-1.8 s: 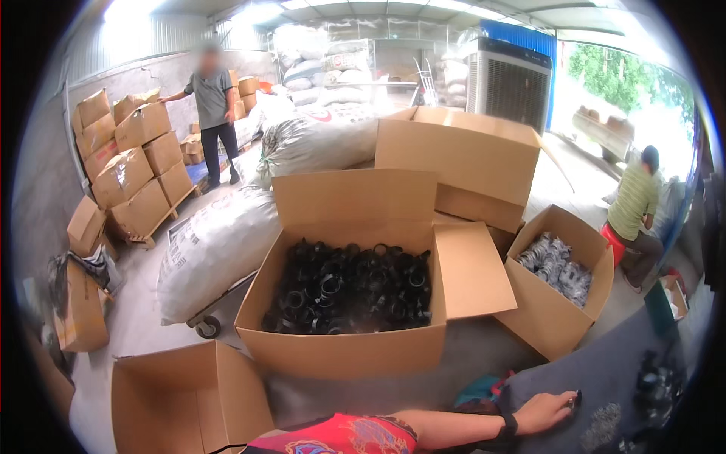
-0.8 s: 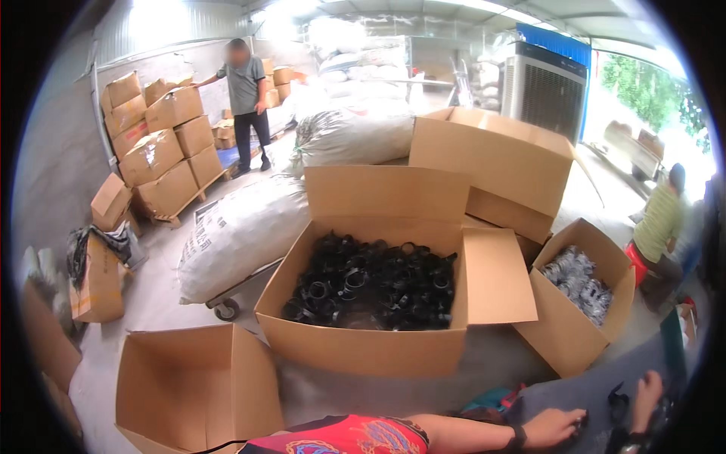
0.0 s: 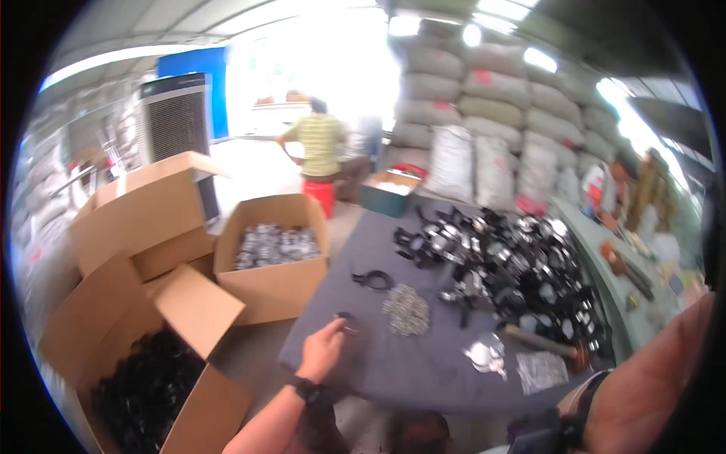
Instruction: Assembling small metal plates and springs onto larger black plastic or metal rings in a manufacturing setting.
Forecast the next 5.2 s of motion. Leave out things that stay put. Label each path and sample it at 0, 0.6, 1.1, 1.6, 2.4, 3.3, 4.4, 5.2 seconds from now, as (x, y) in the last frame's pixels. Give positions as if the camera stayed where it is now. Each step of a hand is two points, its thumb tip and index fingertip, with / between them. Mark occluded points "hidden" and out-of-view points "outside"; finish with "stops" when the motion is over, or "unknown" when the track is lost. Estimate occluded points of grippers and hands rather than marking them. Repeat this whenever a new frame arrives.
black ring with handle and metal band: (346, 323) (361, 320) (371, 325) (379, 331) stops
round metal plate with tab: hidden hidden hidden (418, 320) (375, 323) stops
left hand: (340, 332)/(345, 321) (365, 335)/(360, 314) (372, 342)/(370, 319) (382, 350)/(368, 315) (385, 352)/(382, 324) (379, 339)/(380, 330) (376, 339)/(378, 331) (365, 333)/(371, 328)
right hand: (619, 211)/(631, 181) (521, 352)/(521, 346) (476, 345)/(477, 343) (433, 327)/(435, 326) (393, 336)/(389, 331) (385, 314)/(382, 311) (402, 365)/(396, 366) (509, 376)/(510, 375)

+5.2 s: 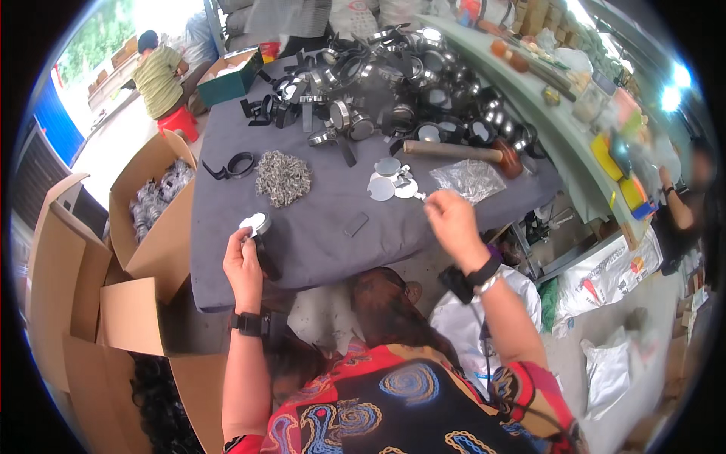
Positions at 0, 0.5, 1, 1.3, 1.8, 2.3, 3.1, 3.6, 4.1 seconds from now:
black ring with handle and metal band: (258, 228) (255, 228) (256, 228) (259, 227) (258, 230) (261, 229) (274, 226) (265, 228) (257, 228)
round metal plate with tab: (254, 222) (252, 224) (253, 223) (257, 222) (255, 224) (258, 224) (270, 219) (259, 219) (253, 222)
right hand: (428, 209)/(429, 208) (425, 193)/(430, 190) (341, 191)/(344, 179) (323, 164)/(319, 163) (324, 162)/(326, 159) (300, 161)/(298, 162) (284, 227)/(282, 222) (269, 235)/(267, 233) (263, 245)/(260, 239)

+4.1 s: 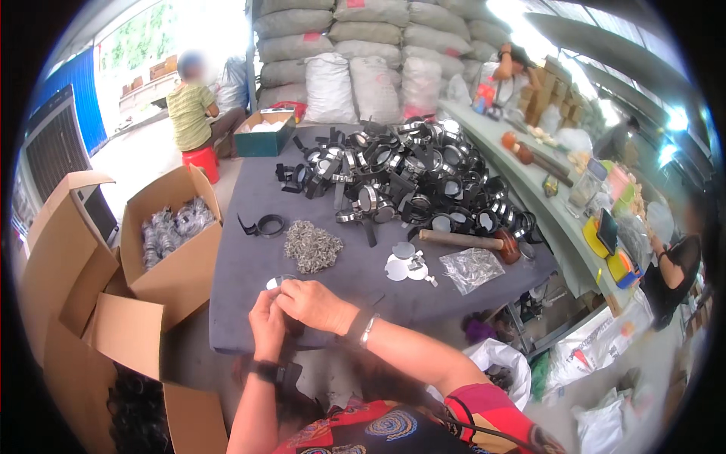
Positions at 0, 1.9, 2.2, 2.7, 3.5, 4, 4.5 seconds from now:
right hand: (289, 304)/(287, 298) (445, 275)/(445, 272) (443, 276)/(442, 272) (444, 266)/(443, 260) (296, 287)/(295, 289) (296, 291)/(296, 294) (290, 289)/(292, 290)

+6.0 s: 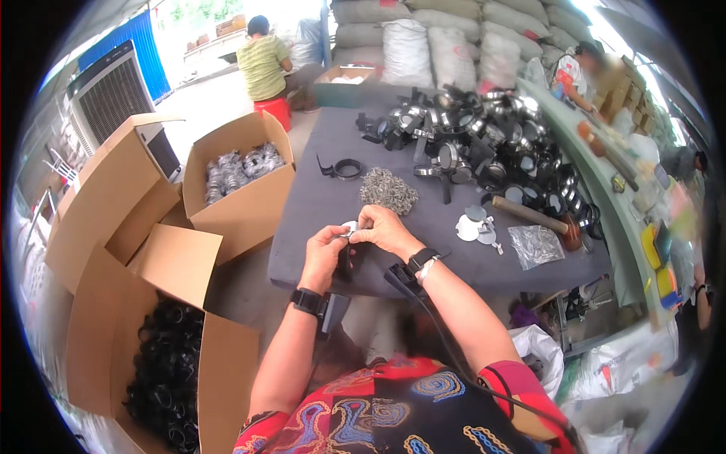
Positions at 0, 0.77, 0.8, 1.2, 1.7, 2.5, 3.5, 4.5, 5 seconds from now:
black ring with handle and metal band: (349, 236) (362, 239) (362, 240) (357, 237) (347, 244) (388, 141) hidden hidden hidden
black ring with handle and metal band: (347, 169) (347, 169) (347, 169) (347, 169) (347, 169) (347, 169) (313, 170) (328, 219) (326, 229)
round metal plate with tab: (351, 228) (363, 234) (364, 235) (357, 232) (370, 194) (390, 138) hidden hidden hidden
round metal plate with tab: hidden hidden hidden hidden hidden (470, 230) (470, 230) (472, 227) (453, 247)
flat dark rectangular tool: hidden (408, 250) (400, 252) (357, 239) (346, 230) (424, 257) hidden (417, 256) (417, 256)
left hand: (346, 237)/(350, 228) (348, 239)/(345, 241) (349, 240)/(346, 242) (350, 241)/(347, 242) (350, 249)/(340, 245) (371, 144)/(372, 150) (316, 192)/(315, 193) (333, 235)/(329, 215) (330, 243)/(319, 218)
right hand: (352, 237)/(363, 227) (415, 260)/(413, 250) (404, 261)/(403, 250) (363, 246)/(360, 235) (350, 236)/(349, 230) (419, 263)/(425, 258) (419, 254)/(421, 245) (487, 219)/(488, 220) (454, 272)/(456, 270)

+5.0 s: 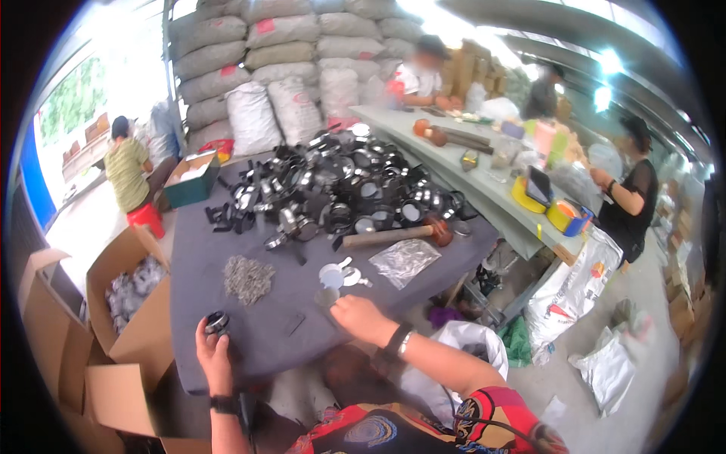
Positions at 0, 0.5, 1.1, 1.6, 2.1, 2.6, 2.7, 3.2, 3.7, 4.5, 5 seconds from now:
round metal plate with tab: (327, 299) (217, 309) (218, 312) (214, 315) (221, 312) (222, 311) (222, 312) (222, 314) (221, 311) (223, 314) (226, 314)
left hand: (223, 336)/(205, 317) (243, 331)/(211, 309) (247, 330)/(222, 308) (247, 330)/(231, 311) (229, 323)/(228, 315) (230, 322)/(230, 316) (229, 322)/(230, 314) (230, 324)/(230, 317) stops
right hand: (342, 318)/(343, 316) (238, 302)/(238, 299) (239, 315)/(234, 312) (241, 319)/(234, 316) (243, 310)/(240, 304) (276, 285)/(273, 277) (267, 291)/(262, 282) (265, 270)/(261, 265) (253, 299)/(255, 298) (255, 287)/(254, 286) (261, 300)/(264, 296)

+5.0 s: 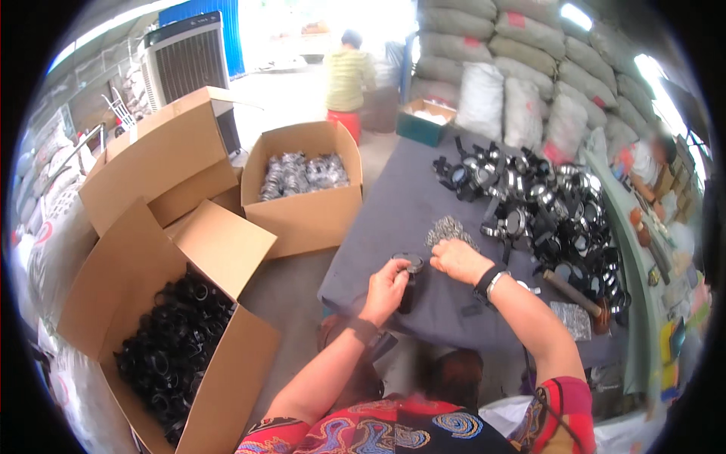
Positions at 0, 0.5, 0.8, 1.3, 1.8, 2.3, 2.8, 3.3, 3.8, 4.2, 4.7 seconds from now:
right hand: (439, 267)/(443, 266) (418, 267)/(420, 265) (416, 271)/(418, 269) (409, 268)/(410, 266) (494, 301)/(496, 300) (536, 314)/(539, 313) (528, 311)/(529, 310) (494, 311)/(494, 306) (501, 291)/(503, 288) (523, 298)/(523, 297) (548, 319)/(550, 317)

